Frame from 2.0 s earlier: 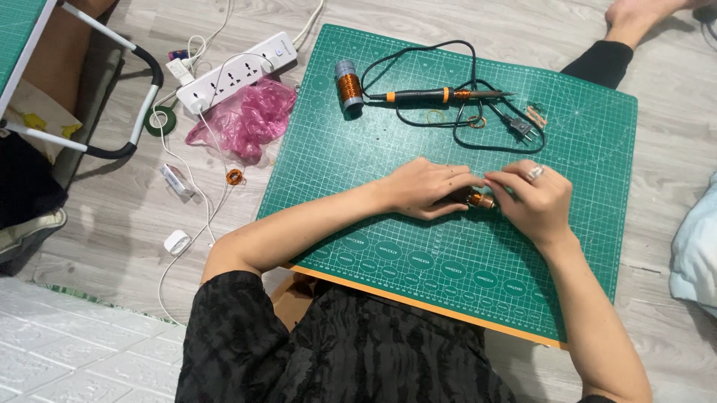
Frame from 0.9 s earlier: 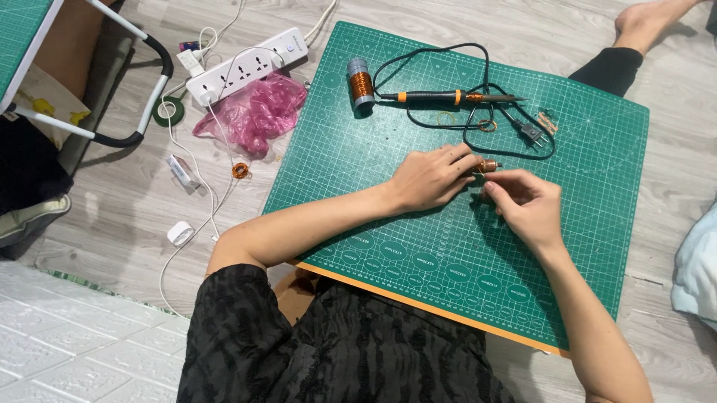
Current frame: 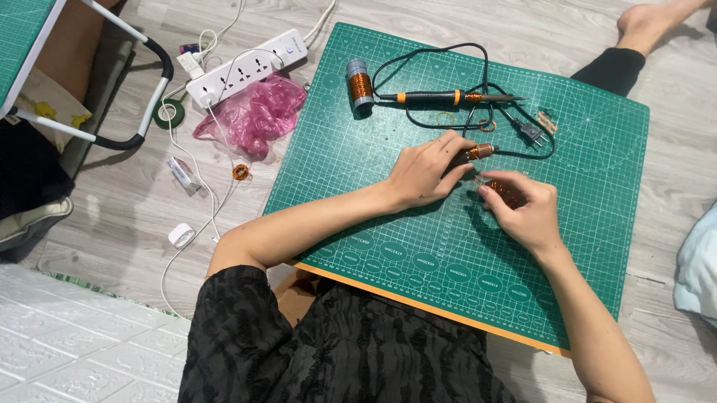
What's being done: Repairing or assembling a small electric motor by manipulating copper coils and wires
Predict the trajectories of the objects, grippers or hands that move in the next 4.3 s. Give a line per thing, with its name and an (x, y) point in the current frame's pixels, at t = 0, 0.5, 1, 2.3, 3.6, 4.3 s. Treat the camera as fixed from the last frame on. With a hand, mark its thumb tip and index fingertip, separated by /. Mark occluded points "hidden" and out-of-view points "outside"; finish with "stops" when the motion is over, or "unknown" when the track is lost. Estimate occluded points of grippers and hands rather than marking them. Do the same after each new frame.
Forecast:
motor armature with copper windings: (457, 158) (457, 156) (456, 151) (455, 151) (461, 194) (464, 185)
loose springy copper wire coil: (500, 190) (496, 193) (501, 194) (509, 202) (500, 178) (496, 175)
left hand: (472, 168)/(475, 148) (472, 165)/(473, 146) (470, 160)/(470, 139) (470, 158)/(469, 140) (479, 207)/(488, 192) (480, 195)/(491, 182)
right hand: (481, 189)/(480, 174) (473, 195)/(476, 177) (480, 190)/(480, 189) (492, 190)/(476, 188) (494, 182)/(496, 180) (486, 187)/(505, 166)

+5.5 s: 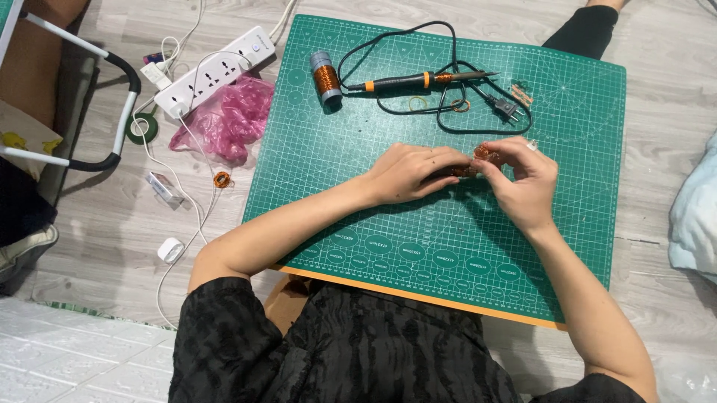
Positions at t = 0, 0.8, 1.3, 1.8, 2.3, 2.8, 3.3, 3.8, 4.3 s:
motor armature with copper windings: (441, 171) (438, 167) (436, 165) (432, 162) (430, 160) (434, 151) (430, 146) (426, 146) (399, 152)
loose springy copper wire coil: (486, 153) (479, 163) (473, 173) (472, 169) (479, 171) (498, 164) (516, 143) (502, 141) (477, 139)
small tightly wound copper coil: hidden hidden (455, 189) (451, 191) (447, 193) (459, 192) (465, 162) (460, 174) (470, 188)
left hand: (459, 181)/(474, 163) (455, 173)/(462, 162) (453, 169)/(463, 156) (449, 166)/(462, 153) (451, 168)/(464, 152) (451, 162)/(465, 149) (451, 154)/(464, 140) (445, 149)/(457, 131) (451, 156)/(461, 140)
right hand: (475, 159)/(484, 143) (471, 169)/(471, 150) (467, 177)/(466, 161) (450, 182)/(457, 154) (461, 172)/(470, 165) (488, 170)/(482, 154) (495, 151)/(530, 114) (495, 154)/(530, 106) (492, 153)/(521, 111)

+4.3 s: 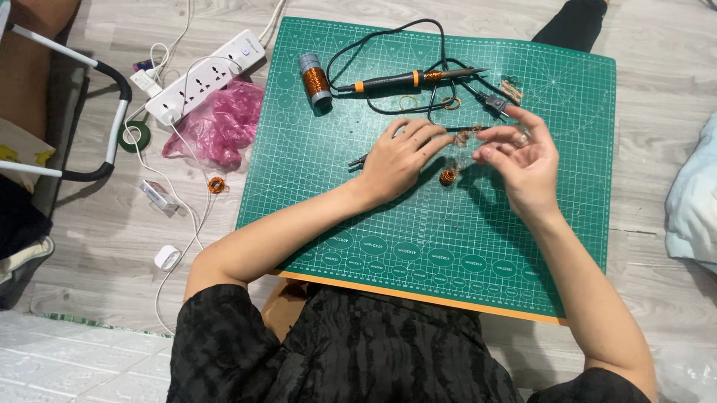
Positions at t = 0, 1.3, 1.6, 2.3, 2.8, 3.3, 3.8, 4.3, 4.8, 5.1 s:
loose springy copper wire coil: (467, 137) (433, 149) (437, 155) (437, 152) (437, 144) (435, 144) (437, 153) (437, 180) stops
small tightly wound copper coil: (448, 177) (448, 177) (448, 177) (448, 177) (460, 197) (466, 200) stops
left hand: (443, 154)/(452, 138) (446, 159)/(443, 144) (446, 165)/(448, 151) (445, 159)/(449, 146) (441, 150)/(447, 134) (442, 154)/(447, 135) (438, 156)/(442, 151) (437, 169)/(443, 178) (436, 168)/(443, 178) (438, 162)/(446, 164)
right hand: (483, 150)/(510, 107) (444, 171)/(451, 159) (447, 168)/(445, 166) (457, 163)/(459, 163) (462, 162)/(460, 161) (449, 160)/(454, 145) (455, 162)/(449, 151) (457, 176)/(448, 169) (454, 177)/(447, 173) (454, 173)/(452, 167)

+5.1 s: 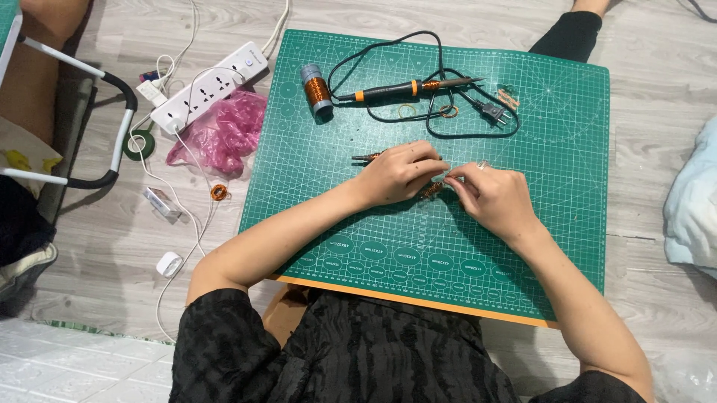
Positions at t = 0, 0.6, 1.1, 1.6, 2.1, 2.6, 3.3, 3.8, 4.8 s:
loose springy copper wire coil: (432, 189) (442, 173) (451, 165) (449, 159) (475, 145) (448, 178) (442, 198) (500, 154) (462, 182)
left hand: (437, 168)/(445, 171) (442, 175)/(433, 174) (445, 171)/(430, 171) (441, 163)/(439, 162) (438, 164)/(438, 162) (432, 149)/(436, 146) (426, 144)/(431, 143) (432, 158)/(429, 156) (439, 192)/(435, 186)
right hand: (453, 179)/(451, 173) (455, 176)/(454, 175) (460, 172)/(464, 178) (463, 162)/(463, 164) (491, 153)/(492, 154) (468, 180)/(469, 178) (459, 195)/(460, 193) (514, 150)/(512, 154) (472, 177)/(476, 176)

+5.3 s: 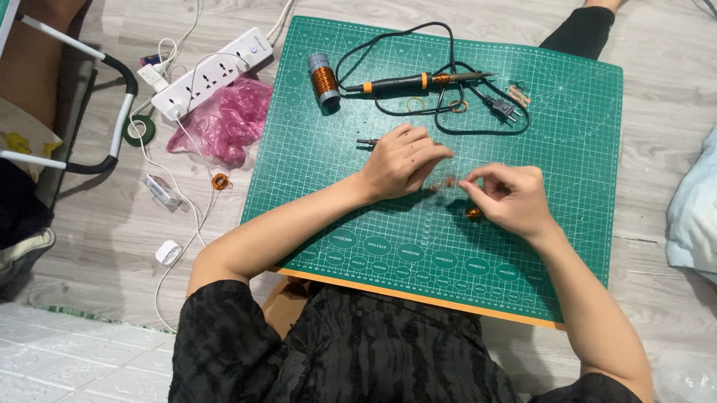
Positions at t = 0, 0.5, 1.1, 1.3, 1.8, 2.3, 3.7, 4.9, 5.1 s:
loose springy copper wire coil: (445, 184) (488, 163) (449, 193) (464, 165) (481, 164) (477, 179) (444, 184) (468, 159) (469, 156)
left hand: (442, 157)/(451, 157) (442, 163)/(456, 172) (444, 158)/(457, 151) (435, 159)/(455, 160) (448, 181)/(448, 164) (451, 163)/(441, 164) (433, 151)/(459, 149) (453, 169)/(459, 169) (450, 164)/(456, 162)
right hand: (465, 181)/(467, 182) (501, 160)/(499, 163) (466, 190)/(469, 192) (478, 168)/(480, 172) (498, 162)/(495, 166) (488, 172)/(490, 178) (463, 185)/(465, 185) (481, 161)/(485, 165) (484, 157)/(488, 160)

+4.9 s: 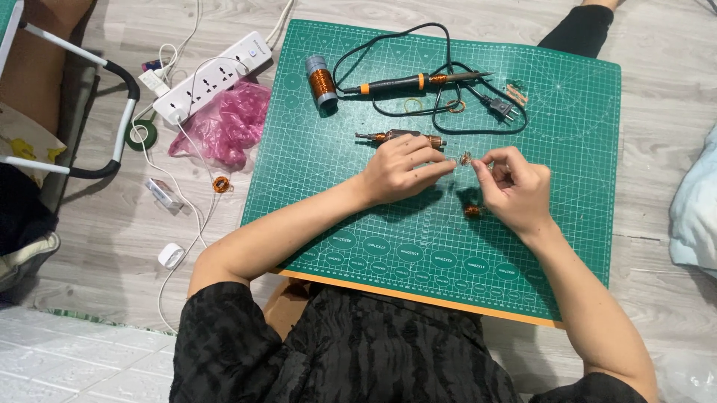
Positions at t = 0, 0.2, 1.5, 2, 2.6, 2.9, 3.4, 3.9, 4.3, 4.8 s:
loose springy copper wire coil: (465, 159) (465, 156) (464, 153) (462, 159) (462, 165) (458, 168) (456, 167) (452, 171) (451, 175) (454, 181)
left hand: (450, 169)/(455, 169) (446, 164)/(452, 162) (446, 179)/(437, 171) (445, 155)/(449, 144) (449, 160)/(443, 157) (452, 164)/(443, 161) (452, 165)/(442, 166) (452, 169)/(443, 166) (445, 174)/(437, 173) (442, 172)/(439, 176)
right hand: (477, 160)/(482, 165) (480, 156)/(485, 159) (483, 155)/(486, 159) (477, 159)/(480, 163) (470, 165)/(480, 148) (455, 175)/(455, 158) (463, 164)/(461, 165) (458, 173)/(457, 174) (456, 176)/(452, 177) (458, 180)/(456, 183)

